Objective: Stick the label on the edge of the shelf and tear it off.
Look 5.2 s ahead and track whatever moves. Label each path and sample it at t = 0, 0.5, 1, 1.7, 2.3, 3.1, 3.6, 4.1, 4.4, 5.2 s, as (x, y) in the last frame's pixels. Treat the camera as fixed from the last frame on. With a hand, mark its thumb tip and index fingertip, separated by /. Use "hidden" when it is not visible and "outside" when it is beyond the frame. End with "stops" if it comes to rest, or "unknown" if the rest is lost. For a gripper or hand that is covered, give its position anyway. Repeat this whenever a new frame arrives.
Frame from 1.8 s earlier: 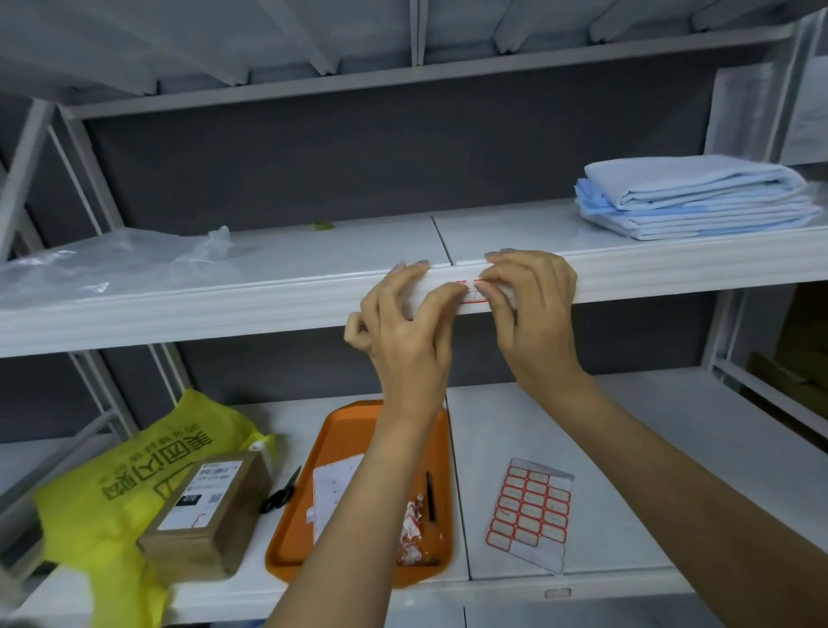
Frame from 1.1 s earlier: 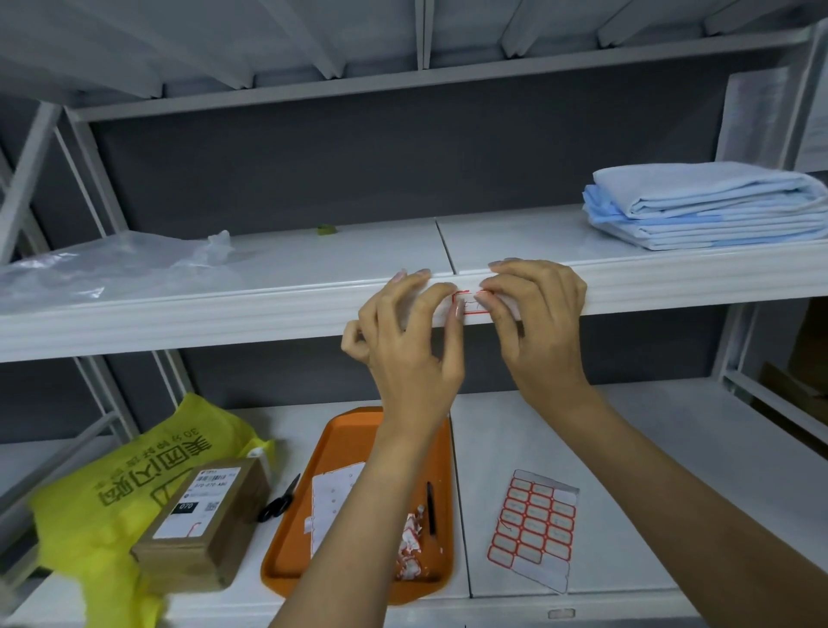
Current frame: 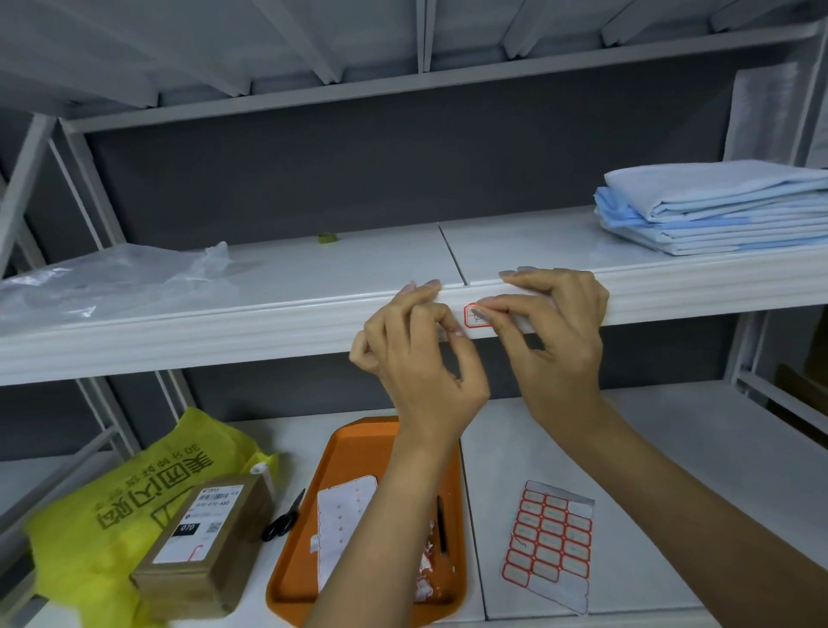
left hand: (454, 327)/(450, 315) (454, 326)/(451, 316) (458, 329)/(454, 316) (462, 324)/(445, 305) (460, 307)/(452, 297) (461, 312)/(452, 299) (464, 313)/(451, 298) (455, 315)/(449, 304) (458, 320)/(450, 301) (463, 317)/(450, 300)

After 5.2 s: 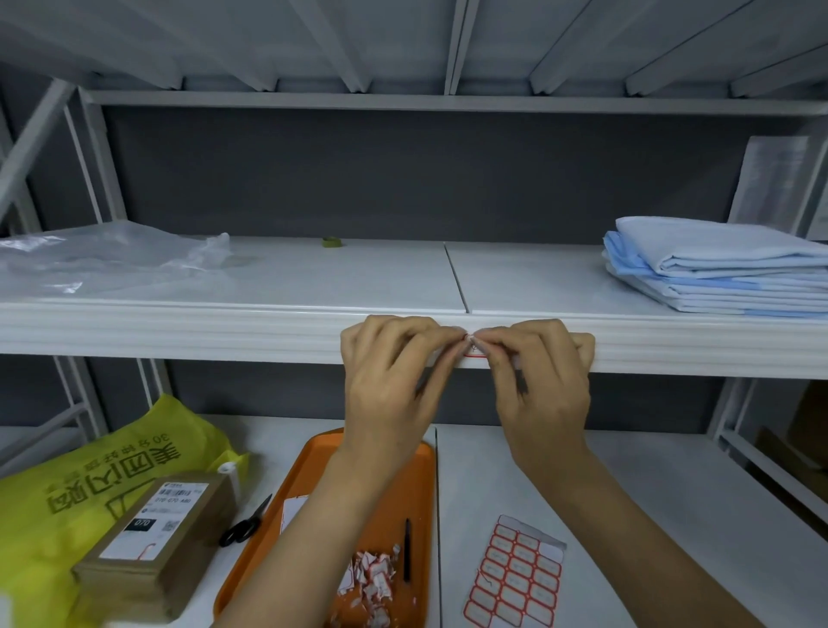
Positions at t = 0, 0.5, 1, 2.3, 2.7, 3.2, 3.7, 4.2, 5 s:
left hand: (461, 345)/(450, 327) (455, 339)/(448, 328) (459, 340)/(451, 327) (458, 346)/(451, 332) (459, 341)/(453, 327) (462, 338)/(455, 324) (467, 339)/(455, 322) (472, 334)/(455, 324) (479, 338)/(464, 324)
right hand: (487, 341)/(492, 333) (488, 341)/(494, 333) (487, 339)/(494, 331) (487, 344)/(497, 333) (496, 341)/(505, 328) (506, 337)/(511, 324) (506, 337)/(511, 324) (506, 340)/(517, 325) (503, 343)/(520, 323)

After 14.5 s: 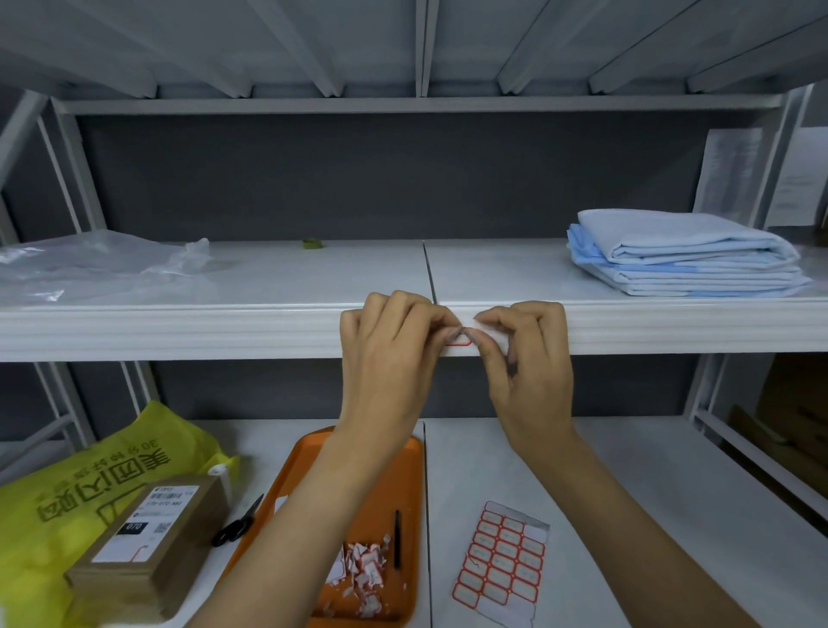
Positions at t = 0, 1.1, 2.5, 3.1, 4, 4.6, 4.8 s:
left hand: (452, 319)/(442, 315) (434, 328)/(425, 316) (432, 327)/(421, 313) (428, 325)/(419, 316) (428, 328)/(417, 322) (427, 330)/(420, 319) (434, 329)/(425, 323)
right hand: (478, 326)/(487, 315) (469, 326)/(477, 316) (462, 325)/(467, 314) (460, 316)/(465, 313) (455, 318)/(463, 306) (455, 322)/(464, 320) (462, 323)/(468, 310)

